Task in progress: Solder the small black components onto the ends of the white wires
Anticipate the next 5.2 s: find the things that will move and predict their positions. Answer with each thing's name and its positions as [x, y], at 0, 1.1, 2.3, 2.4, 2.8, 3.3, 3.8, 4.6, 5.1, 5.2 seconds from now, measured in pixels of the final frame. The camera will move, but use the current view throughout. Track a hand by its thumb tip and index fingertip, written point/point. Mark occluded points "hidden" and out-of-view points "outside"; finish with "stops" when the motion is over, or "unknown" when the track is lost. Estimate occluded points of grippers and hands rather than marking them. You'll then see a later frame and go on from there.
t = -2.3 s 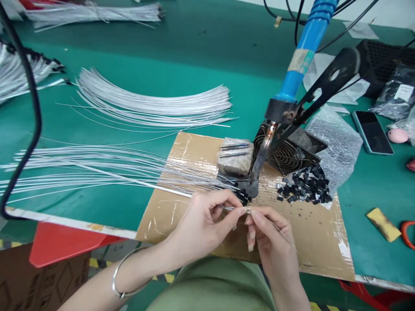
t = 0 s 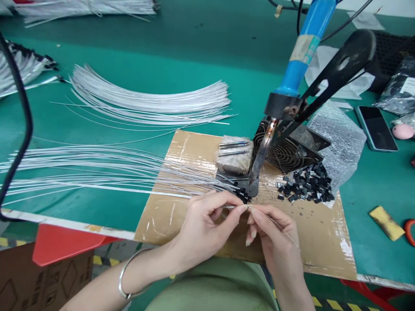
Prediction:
thin silver solder wire: [281, 230] [313, 241] [294, 230] [292, 231] [289, 230] [290, 235] [283, 228] [283, 223] stops
pair of white wires: [139, 191] [141, 194] [144, 187] [145, 187] [147, 185] [147, 182] [146, 176] [149, 171] stops
small black component: hidden [282, 198] [255, 204] [251, 203] [250, 203] [249, 199] [248, 190] [248, 184] stops
left hand: [241, 205]/[244, 217] [241, 203]/[244, 208] [243, 201]/[244, 209] [245, 202]/[246, 210] [247, 201]/[246, 210] [246, 197]/[245, 204] [244, 187]/[243, 194] [244, 182]/[245, 187] stops
right hand: [253, 210]/[248, 213] [283, 198]/[279, 200] [257, 202]/[256, 201] [255, 202]/[254, 201] [252, 203]/[251, 201] [281, 203]/[267, 189] [269, 203]/[267, 215] [266, 198]/[268, 213] stops

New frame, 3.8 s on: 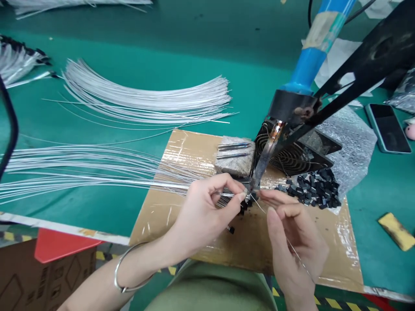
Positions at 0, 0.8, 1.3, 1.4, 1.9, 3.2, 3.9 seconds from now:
pair of white wires: [136, 183] [139, 178] [138, 177] [137, 177] [135, 177] [133, 176] [131, 176]
right hand: [271, 211]/[269, 225] [268, 206]/[270, 223] [267, 207]/[270, 224] [267, 206]/[269, 223] [267, 206]/[268, 223] [264, 208]/[265, 223] [262, 207]/[264, 223]

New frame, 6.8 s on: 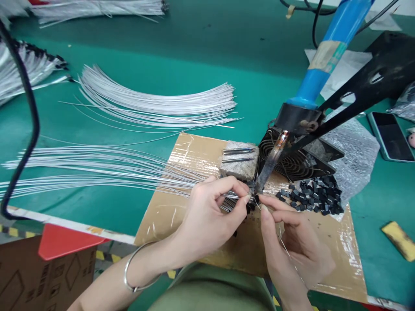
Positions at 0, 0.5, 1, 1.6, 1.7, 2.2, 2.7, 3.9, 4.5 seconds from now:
thin silver solder wire: [283, 244] [282, 243] [283, 243] [283, 243] [283, 243] [283, 243] [283, 243] [348, 235] [344, 240]
pair of white wires: [135, 131] [135, 131] [135, 131] [135, 131] [135, 131] [135, 131] [135, 131] [129, 127] [108, 132]
left hand: [244, 195]/[248, 206] [245, 195]/[247, 203] [246, 194]/[248, 202] [247, 194]/[249, 201] [247, 194]/[248, 200] [247, 193]/[247, 198] [248, 193]/[248, 198] [201, 130]/[198, 132] [189, 113]/[192, 118]
right hand: [262, 211]/[263, 222] [261, 210]/[263, 222] [263, 209]/[264, 222] [260, 211]/[262, 221] [261, 210]/[263, 221] [262, 209]/[263, 221] [263, 208]/[263, 220] [372, 229]/[330, 218] [349, 221]/[321, 217]

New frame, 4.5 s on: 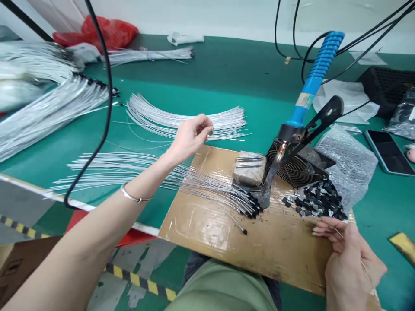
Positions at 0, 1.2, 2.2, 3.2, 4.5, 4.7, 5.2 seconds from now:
thin silver solder wire: [347, 242] [283, 253] [295, 238] [285, 234] [285, 237] [285, 237] [288, 234]
pair of white wires: [156, 142] [181, 188] [191, 187] [190, 185] [191, 190] [192, 189] [193, 186]
left hand: [211, 129]/[212, 133] [234, 224]/[224, 240] [255, 215]/[248, 223] [251, 217]/[247, 229] [252, 213]/[252, 225] stops
right hand: [348, 222]/[324, 221] [251, 231]/[253, 249] [289, 217]/[266, 220] [261, 219]/[256, 227] [260, 217]/[256, 219] [261, 217]/[256, 218] [263, 219]/[259, 223]

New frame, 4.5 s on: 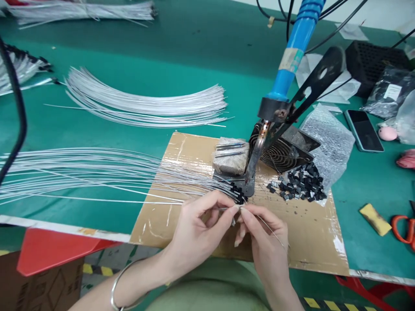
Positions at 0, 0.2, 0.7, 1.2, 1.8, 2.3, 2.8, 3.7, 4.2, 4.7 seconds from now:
thin silver solder wire: [270, 229] [270, 229] [273, 225] [274, 225] [293, 227] [319, 238] [311, 228] [281, 229] [280, 228] [275, 224]
pair of white wires: [139, 197] [140, 196] [141, 191] [141, 192] [143, 194] [143, 193] [145, 190] [149, 187] [146, 183] [146, 175]
small black component: hidden hidden hidden hidden hidden [285, 199] [277, 199] [246, 204] [244, 198] [243, 188]
left hand: [235, 206]/[235, 218] [235, 206]/[235, 218] [233, 207]/[235, 219] [233, 208]/[235, 219] [235, 204]/[236, 210] [236, 204]/[236, 210] [235, 203]/[234, 211] [241, 203]/[241, 211] [240, 196]/[239, 203] [240, 185]/[238, 193]
right hand: [243, 211]/[239, 212] [244, 211]/[239, 211] [246, 212]/[243, 216] [248, 210]/[241, 214] [275, 204]/[263, 202] [285, 201]/[287, 203] [278, 201]/[278, 199] [251, 200]/[247, 203] [274, 204]/[266, 207] [257, 203]/[260, 215]

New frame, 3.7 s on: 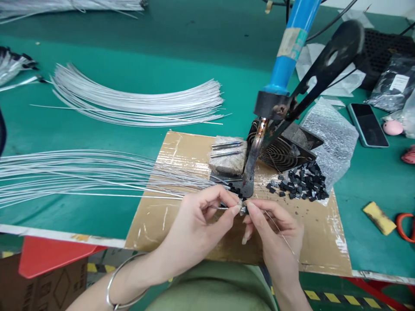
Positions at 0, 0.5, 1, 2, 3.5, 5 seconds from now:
thin silver solder wire: [281, 235] [280, 232] [274, 229] [276, 224] [275, 225] [275, 228]
pair of white wires: [137, 194] [134, 189] [134, 181] [132, 178] [131, 178] [128, 178]
small black component: [244, 207] [242, 200] [241, 190] stops
left hand: [238, 206]/[239, 216] [237, 199]/[236, 206] [238, 187]/[236, 195] [237, 184]/[236, 191] [235, 184]/[237, 192] [234, 187]/[236, 194]
right hand: [249, 203]/[245, 206] [274, 207]/[266, 210] [256, 206]/[259, 219] [259, 199]/[261, 215] [256, 200]/[258, 213] [256, 201]/[257, 214]

